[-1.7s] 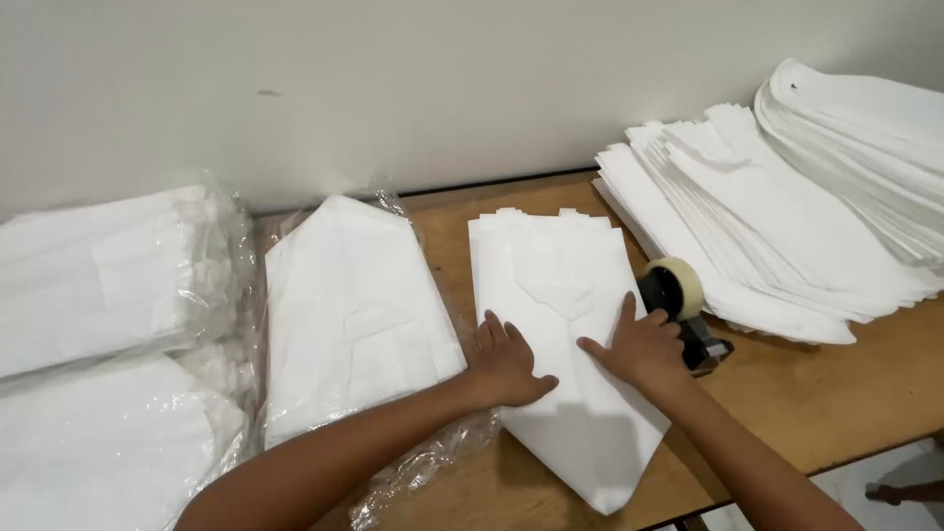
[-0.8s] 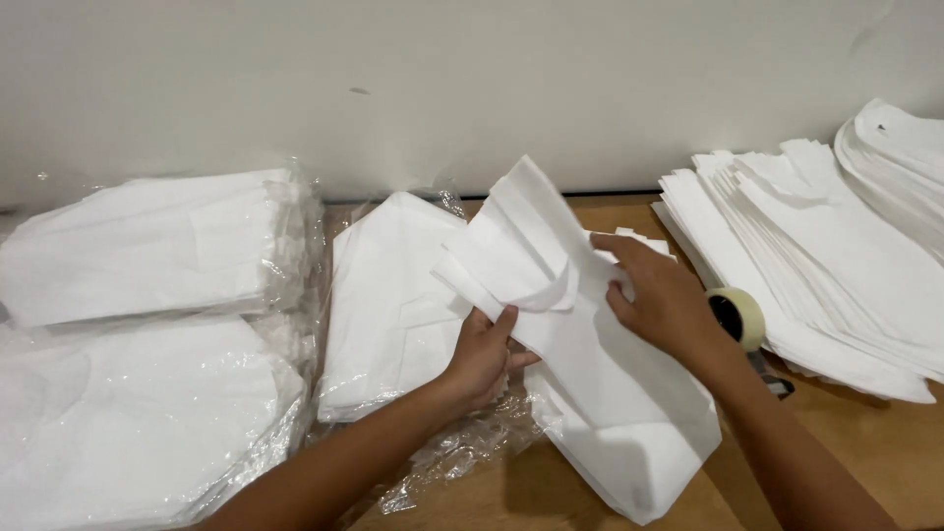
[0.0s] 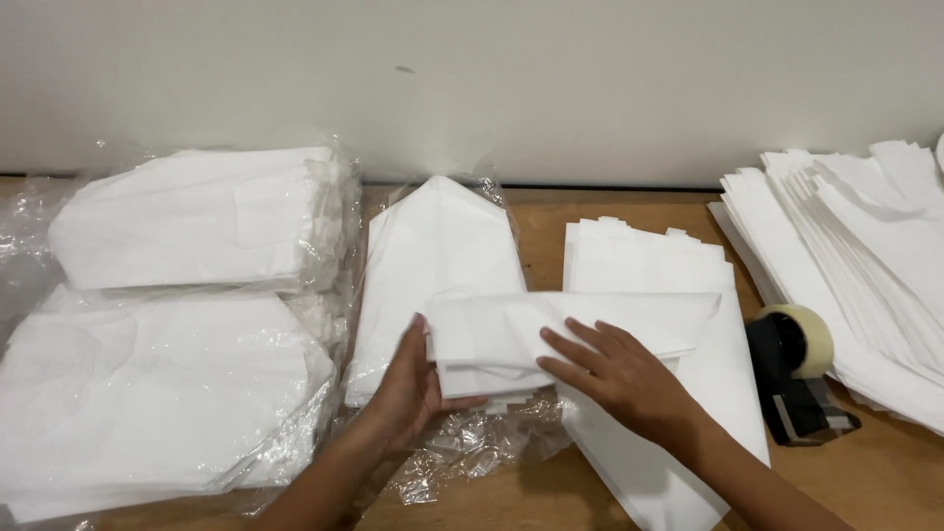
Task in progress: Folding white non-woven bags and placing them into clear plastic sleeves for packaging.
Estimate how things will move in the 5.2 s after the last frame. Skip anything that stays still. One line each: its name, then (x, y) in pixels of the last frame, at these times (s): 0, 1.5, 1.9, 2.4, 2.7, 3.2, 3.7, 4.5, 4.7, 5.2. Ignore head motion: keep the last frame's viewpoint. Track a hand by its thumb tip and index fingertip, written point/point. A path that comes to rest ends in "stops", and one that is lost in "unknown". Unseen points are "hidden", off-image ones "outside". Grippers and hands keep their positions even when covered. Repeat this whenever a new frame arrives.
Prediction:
white non-woven bag: (558, 336) (558, 396) (556, 397) (554, 394) (555, 391) (554, 391) (553, 382) (576, 434) (569, 423) (582, 411)
left hand: (417, 319)/(460, 318) (465, 472)/(467, 439) (466, 471)/(468, 438) (471, 468)/(473, 431) (476, 468)/(479, 432) (490, 492)/(458, 407) (459, 458)/(460, 413) (442, 441)/(450, 430) (432, 435)/(440, 420) (471, 465)/(498, 446)
right hand: (591, 373)/(543, 360) (529, 446)/(520, 375) (680, 341)/(709, 309) (531, 457)/(515, 392) (589, 401)/(578, 336) (603, 412)/(589, 385) (593, 396)/(589, 410) (540, 460)/(508, 432) (548, 466)/(491, 440) (534, 461)/(519, 436)

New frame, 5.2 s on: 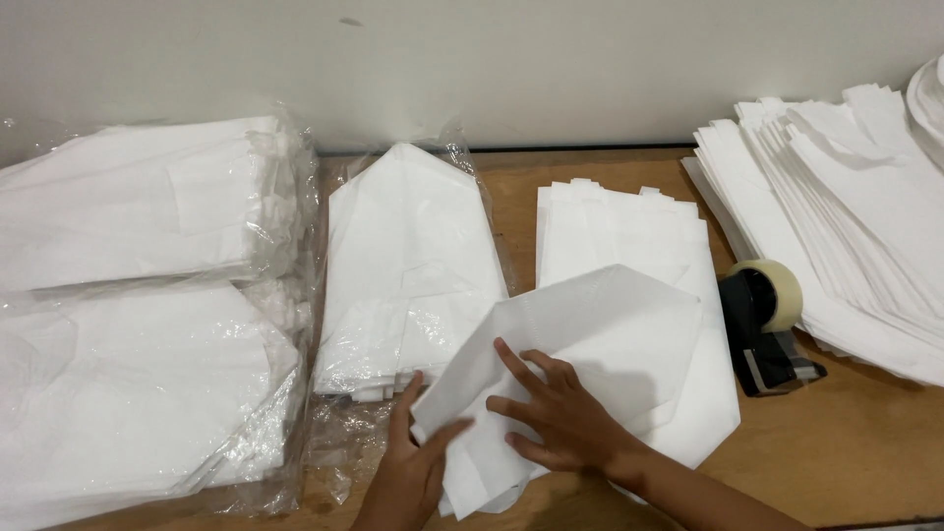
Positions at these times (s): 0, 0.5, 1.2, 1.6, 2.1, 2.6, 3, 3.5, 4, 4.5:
white non-woven bag: (558, 383) (533, 377) (527, 376) (529, 373) (536, 359) (534, 374) (538, 384) stops
left hand: (447, 446)/(473, 424) (463, 454)/(438, 386) (466, 463)/(422, 377) (453, 446)/(419, 376) (420, 425)/(379, 373) (437, 429)/(423, 378) (461, 459)/(434, 392) stops
right hand: (512, 435)/(495, 412) (575, 335)/(575, 283) (546, 356)/(538, 298) (640, 283)/(644, 246) (556, 409)/(541, 355) (509, 410)/(491, 381) (458, 447)/(429, 383) (477, 434)/(459, 355) (479, 438)/(438, 375) (480, 368)/(474, 306)

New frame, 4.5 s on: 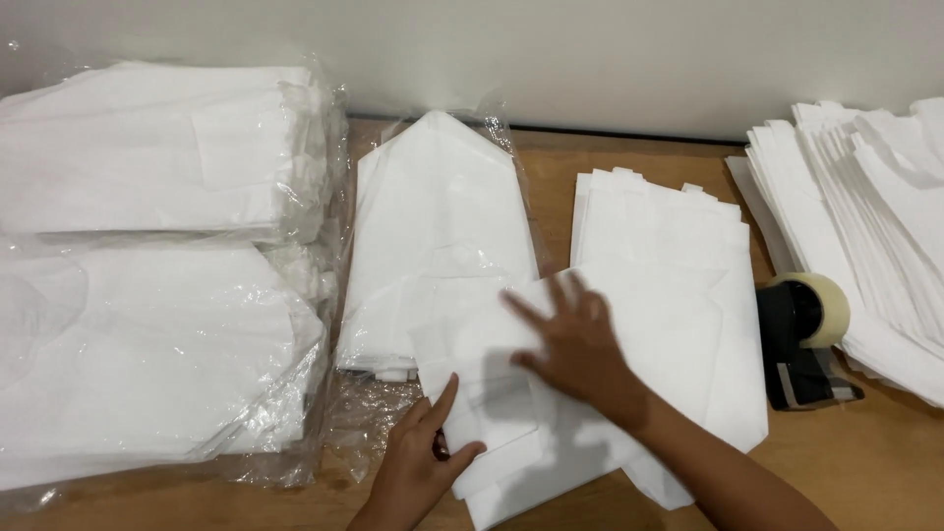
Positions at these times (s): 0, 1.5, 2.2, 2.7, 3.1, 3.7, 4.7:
left hand: (481, 447)/(454, 375) (469, 425)/(452, 370) (481, 442)/(475, 387) (480, 442)/(473, 386) (479, 444)/(473, 388) (483, 449)/(478, 386) (476, 432)/(457, 376)
right hand: (507, 359)/(507, 294) (565, 477)/(547, 395) (539, 325)/(551, 329) (541, 313)/(551, 323) (532, 323)/(543, 325) (578, 447)/(548, 347) (592, 468)/(523, 407)

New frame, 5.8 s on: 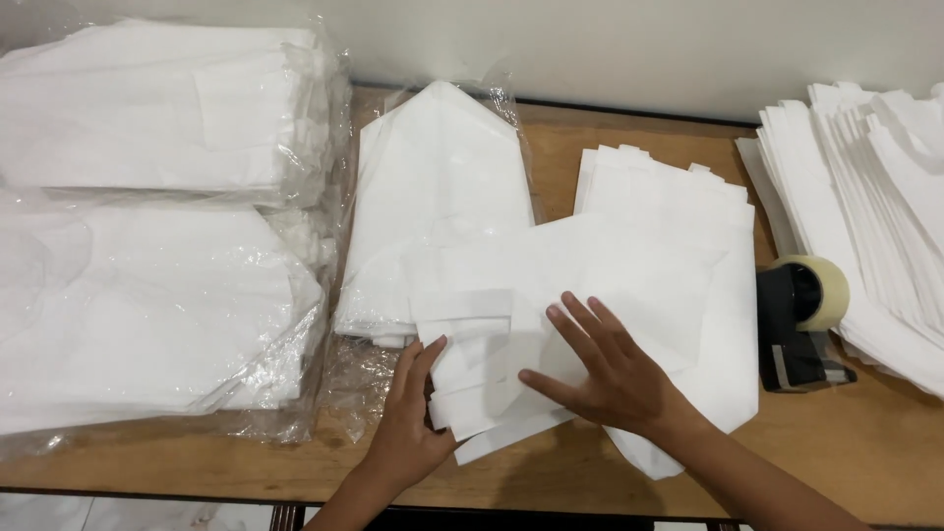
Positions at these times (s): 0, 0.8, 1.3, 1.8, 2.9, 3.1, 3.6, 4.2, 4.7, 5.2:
white non-woven bag: (563, 327) (562, 333) (565, 325) (572, 325) (576, 343) (572, 345) (569, 344) (563, 342) (566, 333) (564, 329)
left hand: (470, 425)/(442, 342) (451, 374)/(425, 323) (469, 369)/(451, 346) (469, 324)/(457, 363) (507, 428)/(484, 337) (496, 433)/(491, 336) (497, 431)/(495, 334) (499, 427)/(494, 332) (503, 419)/(490, 328) (500, 420)/(487, 328)
right hand: (544, 358)/(516, 370) (504, 431)/(488, 382) (533, 424)/(490, 367) (535, 418)/(479, 389) (544, 473)/(488, 346) (519, 381)/(511, 298) (657, 265)/(690, 227) (595, 316)/(603, 251) (546, 370)/(532, 313) (598, 320)/(593, 267)

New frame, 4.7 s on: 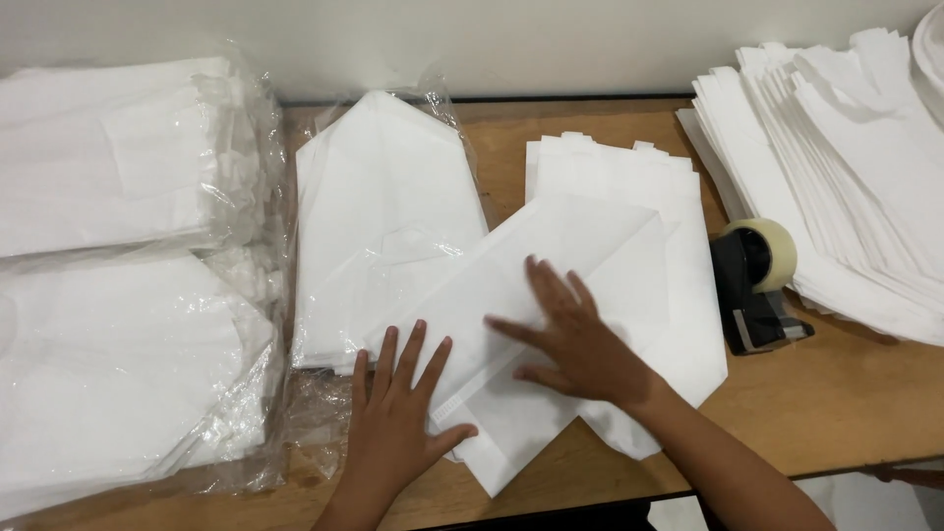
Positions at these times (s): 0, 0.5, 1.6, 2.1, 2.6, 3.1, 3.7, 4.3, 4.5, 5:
white non-woven bag: (525, 333) (524, 330) (520, 325) (518, 325) (517, 325) (519, 327) (524, 328) (532, 328) (533, 323) (542, 303)
left hand: (476, 429)/(448, 341) (473, 431)/(445, 341) (471, 427)/(442, 338) (472, 427)/(442, 338) (471, 427)/(442, 338) (470, 429)/(443, 339) (474, 427)/(451, 349) (489, 475)/(475, 384) (488, 448)/(473, 385) (428, 388)/(418, 353)
right hand: (511, 373)/(488, 319) (556, 315)/(545, 262) (547, 310)/(540, 273) (549, 305)/(548, 273) (536, 313)/(551, 313) (505, 284)/(515, 211) (511, 346)/(496, 305) (617, 301)/(625, 251) (622, 317)/(624, 269) (610, 325)/(591, 302)

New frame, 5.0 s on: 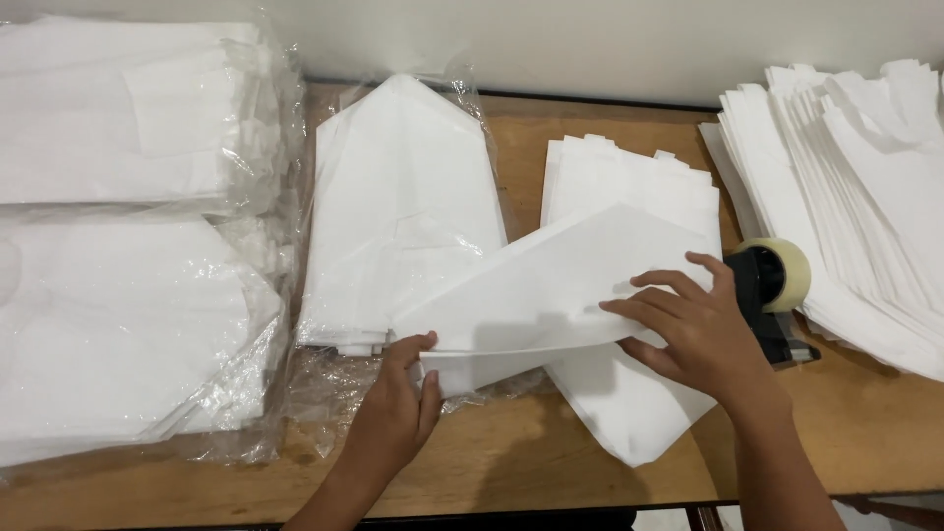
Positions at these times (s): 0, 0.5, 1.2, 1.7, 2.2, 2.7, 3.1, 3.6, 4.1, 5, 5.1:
white non-woven bag: (558, 302) (533, 296) (556, 322) stops
left hand: (435, 376)/(427, 340) (402, 364)/(442, 328) (485, 429)/(502, 377) (474, 414)/(496, 370) stops
right hand: (623, 331)/(608, 305) (564, 296)/(552, 277) (505, 409)/(477, 342) (552, 332)/(545, 268) (573, 314)/(587, 238) (613, 283)/(629, 230) (559, 313)/(568, 318) (545, 315)/(556, 315) (552, 305)/(566, 308) (668, 264)/(705, 231) (678, 264)/(699, 235)

